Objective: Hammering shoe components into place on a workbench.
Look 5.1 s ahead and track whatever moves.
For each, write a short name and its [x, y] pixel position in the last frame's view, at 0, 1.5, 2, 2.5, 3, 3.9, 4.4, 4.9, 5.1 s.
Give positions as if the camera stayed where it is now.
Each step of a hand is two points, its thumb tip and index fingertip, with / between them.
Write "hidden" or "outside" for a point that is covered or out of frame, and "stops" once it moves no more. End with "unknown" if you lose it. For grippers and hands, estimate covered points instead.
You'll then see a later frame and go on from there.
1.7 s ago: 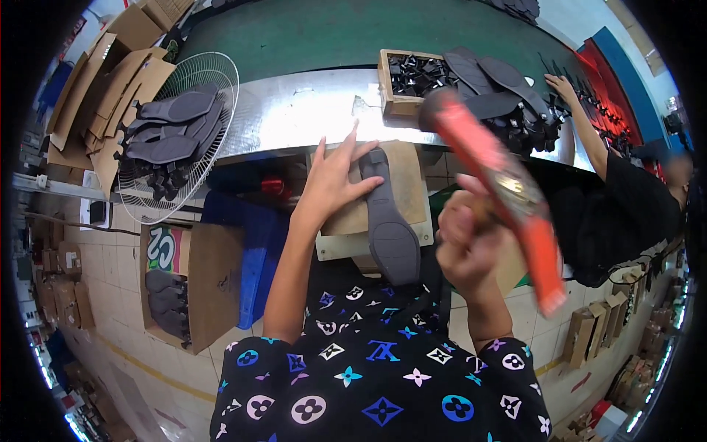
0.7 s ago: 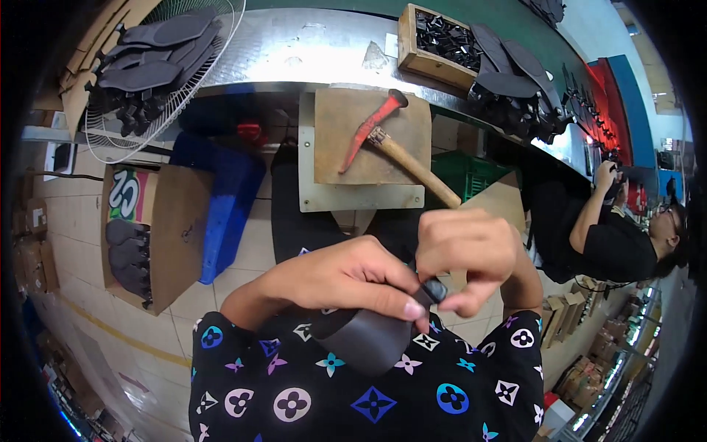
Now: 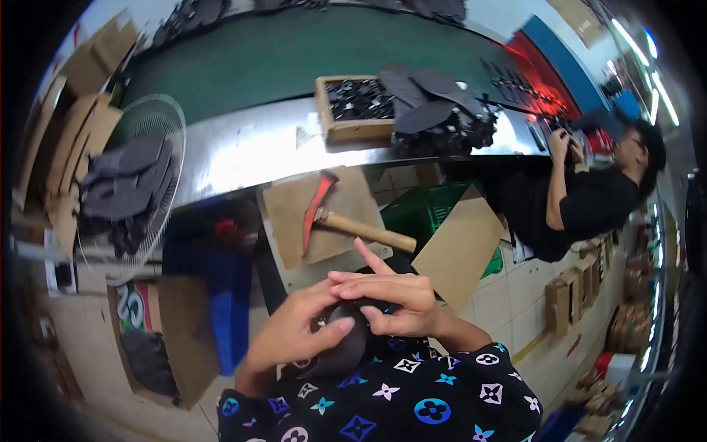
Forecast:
red-headed hammer with wooden handle: [348, 225] [399, 230] [423, 271] [457, 219] [445, 186] [331, 176] [369, 174] [357, 217] [455, 228]
dark gray heeled shoe sole: hidden [314, 232] [326, 243] [326, 243] [326, 243] [331, 258] [332, 253] [332, 248] [328, 253]
small black heel tip: hidden hidden hidden [370, 93] [384, 198] [338, 192] [323, 191] [318, 193] [316, 194]
left hand: [347, 329]/[360, 292] [296, 200]/[274, 181] [358, 102]/[359, 95] [366, 96]/[366, 91] [370, 209]/[376, 184] [322, 199]/[315, 186] [320, 199]/[321, 186] [326, 209]/[285, 153] [320, 216]/[292, 165]
right hand: [369, 302]/[346, 289] [395, 248]/[403, 248] [414, 275]/[414, 278] [437, 216]/[435, 205] [386, 208]/[393, 191] [328, 191]/[329, 182] [369, 212]/[366, 191] [356, 236]/[355, 205] [410, 265]/[423, 212]

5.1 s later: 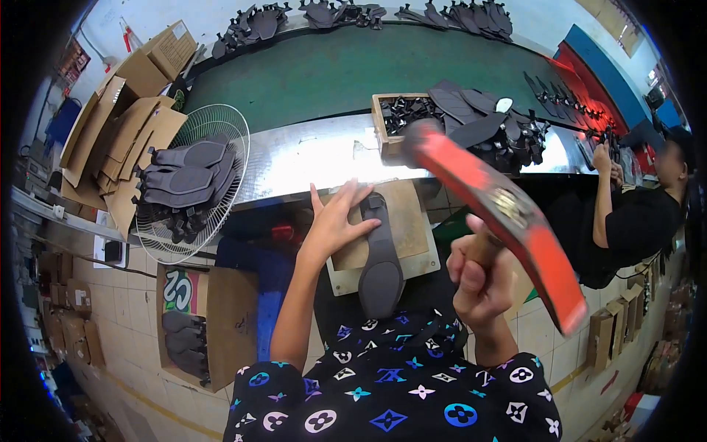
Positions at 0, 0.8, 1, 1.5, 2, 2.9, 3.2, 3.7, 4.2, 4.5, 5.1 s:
red-headed hammer with wooden handle: [492, 232] [390, 232] [390, 232] [390, 232] [390, 232] [475, 283] [489, 282] [490, 236] [501, 216] [489, 205] [437, 168]
dark gray heeled shoe sole: [380, 256] [371, 335] [369, 329] [268, 213] [199, 158] hidden hidden hidden hidden hidden hidden
dark gray heeled shoe sole: hidden hidden hidden hidden [503, 94] [401, 225] [412, 222] [412, 222] [412, 222] [412, 222] [373, 233]
small black heel tip: [374, 202] [388, 289] [391, 292] hidden hidden hidden hidden hidden hidden hidden hidden
small black heel tip: hidden hidden hidden hidden hidden hidden hidden [384, 112] [413, 118] [448, 193] [402, 172]
left hand: [376, 222]/[354, 174] [387, 306]/[404, 314] [386, 306]/[404, 318] [192, 190]/[201, 181] [211, 200]/[194, 190] [372, 200]/[333, 167] [382, 113]/[381, 104] [385, 117]/[381, 113] [408, 110]/[410, 117] [438, 197]/[448, 200] [380, 179]/[371, 169]
right hand: [449, 264]/[462, 215] [396, 292]/[379, 277] [396, 305]/[381, 285] [524, 138]/[525, 133] [496, 108]/[506, 108] [457, 282]/[462, 277] [477, 282]/[469, 284] [477, 232]/[469, 228] [473, 215]/[476, 199] [444, 206]/[447, 184] [410, 183]/[408, 174]

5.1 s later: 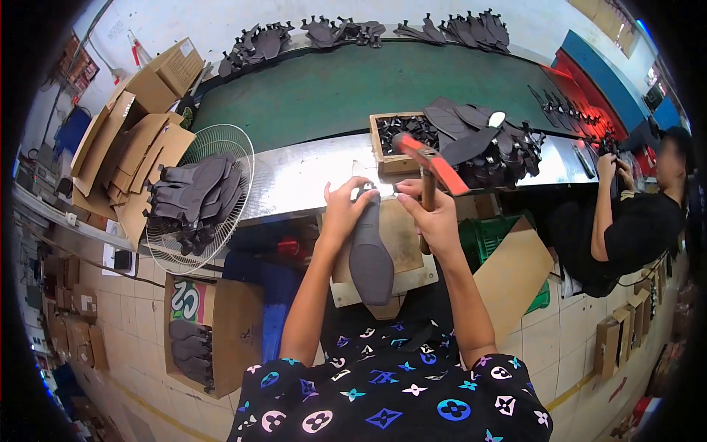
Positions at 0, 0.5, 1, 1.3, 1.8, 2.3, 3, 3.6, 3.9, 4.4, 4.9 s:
red-headed hammer with wooden handle: [429, 185] [391, 199] [404, 196] [397, 228] [459, 224] [407, 215] [398, 233] [398, 233] [398, 233] [398, 233] [458, 275]
dark gray heeled shoe sole: [369, 248] [384, 266] [384, 265] [386, 268] [384, 266] [385, 314] [385, 338] [389, 309] [217, 173] [174, 176] [174, 176]
small black heel tip: [394, 189] [374, 207] [375, 210] [373, 211] [371, 213] [393, 261] [404, 303] hidden hidden hidden hidden
left hand: [376, 196]/[369, 187] [375, 219]/[369, 205] [376, 220]/[375, 206] [373, 223]/[374, 212] [376, 232]/[342, 180] [386, 279]/[390, 275] [399, 317]/[415, 323] [390, 266]/[399, 267] [180, 206]/[177, 200] [331, 184]/[339, 170] [356, 234]/[324, 204]
right hand: [402, 199]/[401, 191] [383, 216]/[382, 206] [399, 220]/[399, 199] [400, 249]/[399, 219] [434, 248]/[431, 219] [417, 225]/[414, 199] [420, 292]/[386, 302] [387, 265]/[373, 256] [479, 155]/[469, 136] [360, 243]/[335, 243] [448, 282]/[460, 281]

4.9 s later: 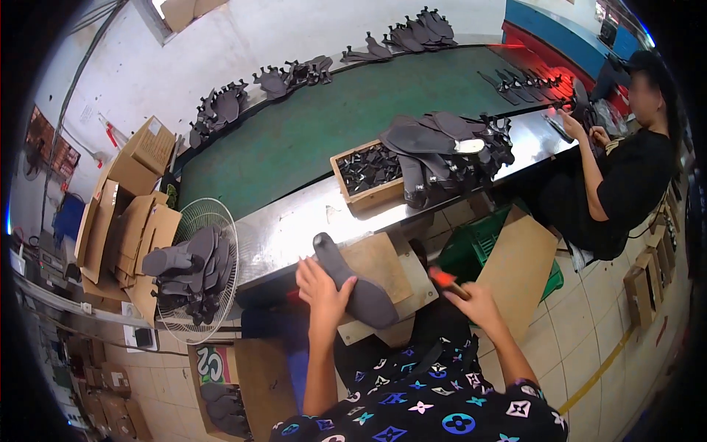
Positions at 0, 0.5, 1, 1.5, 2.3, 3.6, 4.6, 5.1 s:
red-headed hammer with wooden handle: [456, 290] [484, 300] [474, 264] [466, 244] [404, 242] [394, 239] [399, 269] [374, 287]
dark gray heeled shoe sole: [353, 284] [358, 289] [358, 289] [358, 289] [358, 289] [386, 299] [391, 305] [387, 371]
small black heel tip: hidden hidden hidden [354, 171] [363, 270] [353, 255] [364, 296] [372, 326]
left hand: [346, 278]/[309, 258] [369, 175]/[367, 170] [371, 169]/[366, 165] [351, 168]/[351, 171] [360, 274]/[354, 264] [358, 263]/[354, 251] [359, 274]/[354, 258] [374, 346]/[391, 345]
right hand: [449, 299]/[460, 294] [470, 302]/[473, 321] [457, 265]/[461, 286] [445, 247]/[444, 267] [368, 269]/[369, 262] [385, 264]/[380, 252] [389, 283]/[387, 270] [375, 308]/[363, 287]

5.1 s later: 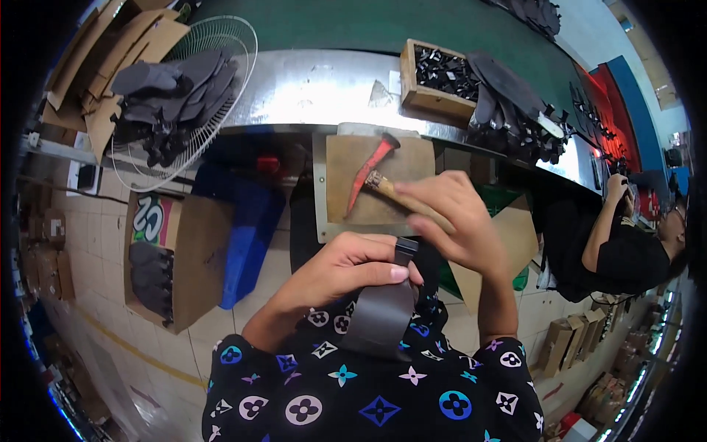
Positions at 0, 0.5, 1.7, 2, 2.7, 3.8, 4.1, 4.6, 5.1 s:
dark gray heeled shoe sole: [384, 304] [383, 369] [394, 349] [398, 312] [443, 345] [441, 390] [435, 394] [484, 262] [513, 245]
small black heel tip: [407, 245] [455, 347] [416, 275] [408, 260] [456, 292] [489, 379] [493, 372] [502, 199] [530, 243]
left hand: [404, 274]/[418, 278] [415, 362]/[426, 357] [415, 312]/[422, 295] [409, 277]/[399, 277] [464, 311]/[471, 301] [480, 383]/[475, 377] [470, 383]/[474, 378] [493, 244]/[498, 168] [474, 213]/[480, 164]
right hand: [411, 223]/[407, 190] [440, 364]/[435, 325] [423, 294]/[409, 282] [423, 264]/[408, 246] [501, 296]/[460, 258] [503, 382]/[503, 353] [502, 383]/[500, 347] [490, 280]/[504, 249] [557, 138]/[572, 135]

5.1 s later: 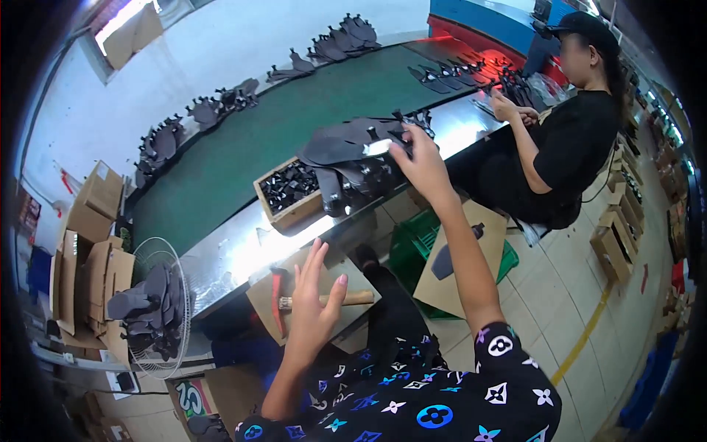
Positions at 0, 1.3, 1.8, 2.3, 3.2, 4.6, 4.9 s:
red-headed hammer with wooden handle: [304, 302] [439, 317] [439, 284] [425, 247] [307, 231] [311, 282] [380, 286]
dark gray heeled shoe sole: [348, 149] [305, 314] [302, 311] [302, 311] [316, 308] [327, 313] [322, 312]
small black heel tip: hidden hidden hidden [282, 181] [284, 252] hidden [284, 276]
left hand: [343, 280]/[324, 245] [285, 284]/[255, 265] [283, 186]/[285, 183] [283, 187]/[284, 183] [289, 266]/[279, 257] [291, 282]/[287, 271] [299, 290]/[249, 257]
right hand: [391, 147]/[406, 128] [433, 326]/[439, 320] [413, 282]/[418, 285] [394, 255]/[388, 239] [289, 260]/[288, 249] [313, 303]/[308, 280] [318, 315]/[313, 295]

